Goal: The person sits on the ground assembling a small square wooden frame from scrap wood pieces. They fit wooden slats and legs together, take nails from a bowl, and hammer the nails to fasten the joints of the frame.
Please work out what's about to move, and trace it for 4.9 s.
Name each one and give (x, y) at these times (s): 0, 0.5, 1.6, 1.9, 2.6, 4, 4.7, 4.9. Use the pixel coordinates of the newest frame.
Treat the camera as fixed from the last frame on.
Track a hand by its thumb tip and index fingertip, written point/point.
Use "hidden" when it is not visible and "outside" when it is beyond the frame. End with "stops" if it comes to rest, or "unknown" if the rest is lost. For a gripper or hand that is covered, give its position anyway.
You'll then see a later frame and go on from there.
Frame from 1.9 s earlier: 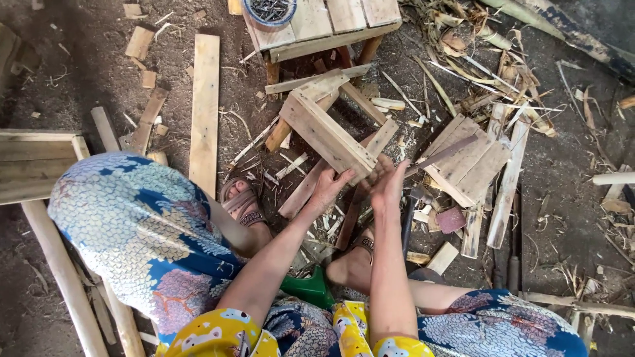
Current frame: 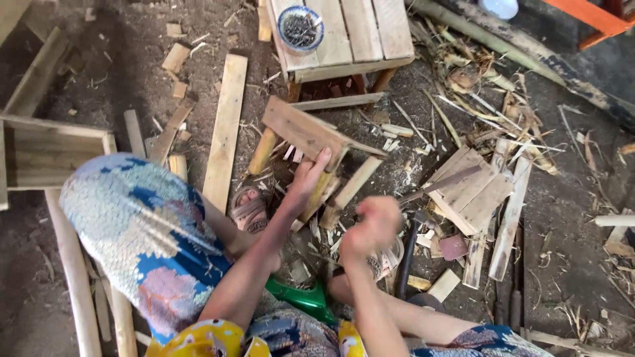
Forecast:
small wooden frame with legs: (313, 149) (303, 141) (329, 146) (333, 138) (337, 147) stops
small wood chip: hidden hidden (369, 196) (373, 167) hidden hidden hidden hidden
left hand: (339, 148)/(329, 151) (325, 138)/(330, 165) (359, 153)/(360, 182) (370, 145)/(363, 177) (384, 156)/(364, 169) (384, 154)/(371, 168) (385, 163)/(376, 173) (384, 161)/(377, 172)
right hand: (372, 199)/(361, 202) (301, 234)/(290, 223) (383, 198)/(386, 195) (372, 164)/(374, 161) (379, 171)/(372, 167) (389, 149)/(382, 159) (375, 182)/(375, 170) (373, 181)/(373, 170)

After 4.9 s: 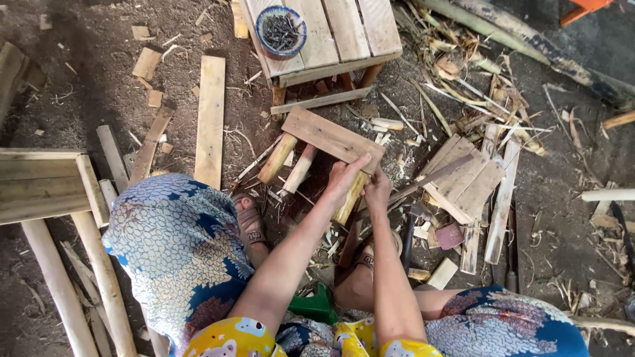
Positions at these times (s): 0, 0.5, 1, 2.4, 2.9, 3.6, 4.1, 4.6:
left hand: (374, 155)/(367, 167) (372, 158)/(361, 173) (372, 157)/(362, 170) (376, 154)/(375, 160) (379, 154)/(379, 155) (381, 156)/(376, 167) (381, 159)/(379, 166) (378, 153)/(378, 157)
right hand: (364, 176)/(363, 165) (366, 179)/(363, 169) (401, 119)/(401, 108) (295, 33)/(299, 27) (297, 27)/(296, 19) (289, 30)/(289, 25) (290, 21)/(286, 16) (289, 27)/(282, 19)

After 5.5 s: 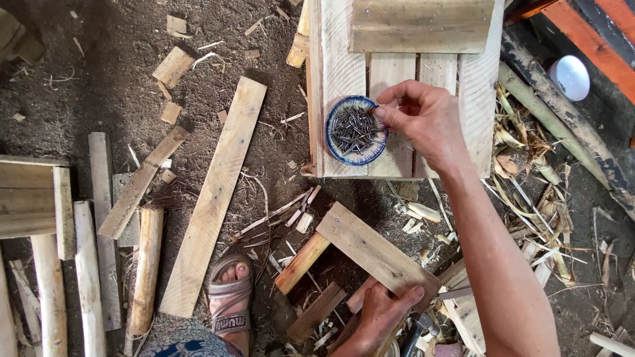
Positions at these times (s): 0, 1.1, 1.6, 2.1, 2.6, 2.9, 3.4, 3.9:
right hand: (380, 111)/(380, 103) (389, 133)/(388, 134) (375, 118)/(376, 117) (369, 117)/(372, 114) (357, 134)/(370, 134) (368, 122)/(363, 124) (370, 139)/(377, 140) (379, 140)/(385, 143)

